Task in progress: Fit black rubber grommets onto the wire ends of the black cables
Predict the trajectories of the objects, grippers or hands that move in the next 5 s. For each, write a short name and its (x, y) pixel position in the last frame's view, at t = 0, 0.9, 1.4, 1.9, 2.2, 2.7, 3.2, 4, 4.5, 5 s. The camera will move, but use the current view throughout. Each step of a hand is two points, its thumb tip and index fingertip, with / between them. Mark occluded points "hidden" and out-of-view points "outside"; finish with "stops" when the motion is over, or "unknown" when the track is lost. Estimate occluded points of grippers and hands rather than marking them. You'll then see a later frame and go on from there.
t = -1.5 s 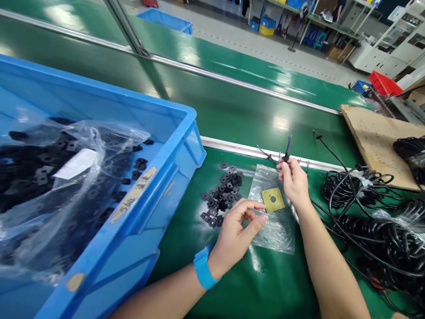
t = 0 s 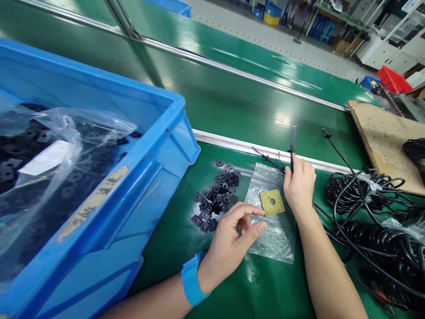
large bundle of coiled black cables: (390, 255) (411, 260) (411, 263) (418, 259) outside outside outside outside outside outside
left hand: (264, 221)/(264, 216) (264, 222)/(265, 219) (264, 223)/(265, 218) (260, 214)/(261, 209) (272, 206)/(269, 189) (316, 203)/(316, 196) (340, 214)/(333, 225) (329, 192)/(324, 179) (312, 162)/(303, 165) (377, 205)/(345, 194)
right hand: (291, 170)/(294, 157) (304, 169)/(302, 171) (301, 169)/(299, 168) (284, 170)/(285, 171) (296, 196)/(293, 195) (301, 220)/(294, 222) (313, 228)/(306, 230) (308, 198)/(297, 188) outside outside

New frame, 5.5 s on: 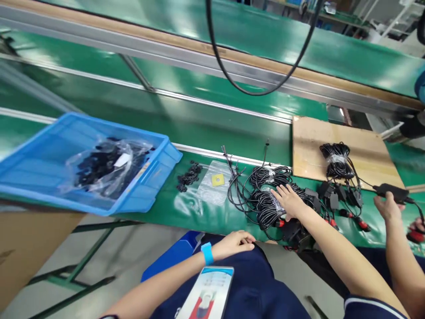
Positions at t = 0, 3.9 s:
large bundle of coiled black cables: (274, 206) outside
left hand: (256, 247)/(256, 244) (302, 159)/(318, 177)

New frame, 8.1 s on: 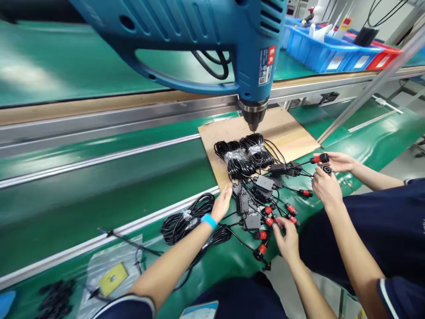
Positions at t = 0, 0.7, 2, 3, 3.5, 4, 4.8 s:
smaller bundle of coiled black cables: (191, 225) (191, 225) (199, 234) (187, 240) (192, 240) (223, 245) (246, 287)
left hand: (232, 191)/(232, 187) (221, 265)/(221, 266) (187, 244)/(190, 241) (148, 244)/(157, 241) (118, 221)/(119, 223) (104, 214)/(105, 219) (205, 250)/(215, 200)
right hand: (278, 224)/(279, 217) (260, 237)/(258, 225) (217, 225)/(210, 206) (208, 253)/(204, 217) (211, 238)/(216, 205) unknown

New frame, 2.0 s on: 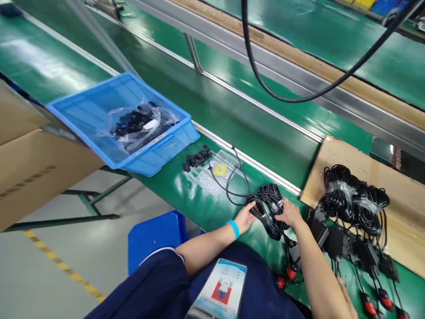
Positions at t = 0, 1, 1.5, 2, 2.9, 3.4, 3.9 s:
smaller bundle of coiled black cables: (269, 209) (264, 205) (283, 218) (349, 282) outside outside outside
left hand: (255, 203)/(256, 203) (245, 179)/(251, 183) (260, 158)/(262, 161) (289, 163)/(297, 171) (347, 272)/(369, 242) (396, 260)/(390, 212) (374, 271)/(359, 253)
right hand: (276, 215)/(282, 197) (259, 224)/(276, 201) (276, 224)/(299, 209) unknown

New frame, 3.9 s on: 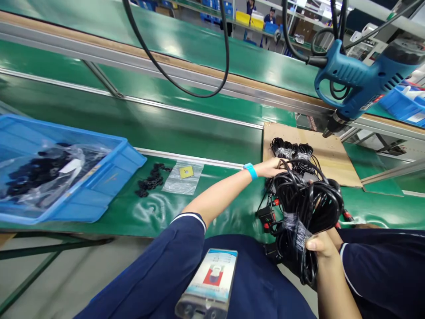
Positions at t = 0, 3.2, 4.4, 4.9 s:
smaller bundle of coiled black cables: (302, 220) (325, 189) (383, 174) (374, 170)
right hand: (309, 241)/(296, 198) (285, 292)/(278, 281) (378, 222)/(373, 229) (357, 213)/(365, 215)

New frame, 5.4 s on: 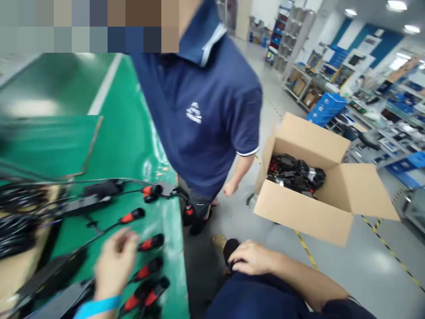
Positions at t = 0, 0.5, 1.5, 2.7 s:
open cardboard box of cables: (309, 182) (304, 183) (303, 175) (307, 175)
left hand: (171, 234)/(171, 226) (288, 227)/(295, 215) (292, 201)/(292, 198) (294, 196)/(293, 198)
right hand: (234, 267)/(230, 262) (324, 217)/(323, 200) (276, 196)/(272, 177) (310, 181)/(311, 170)

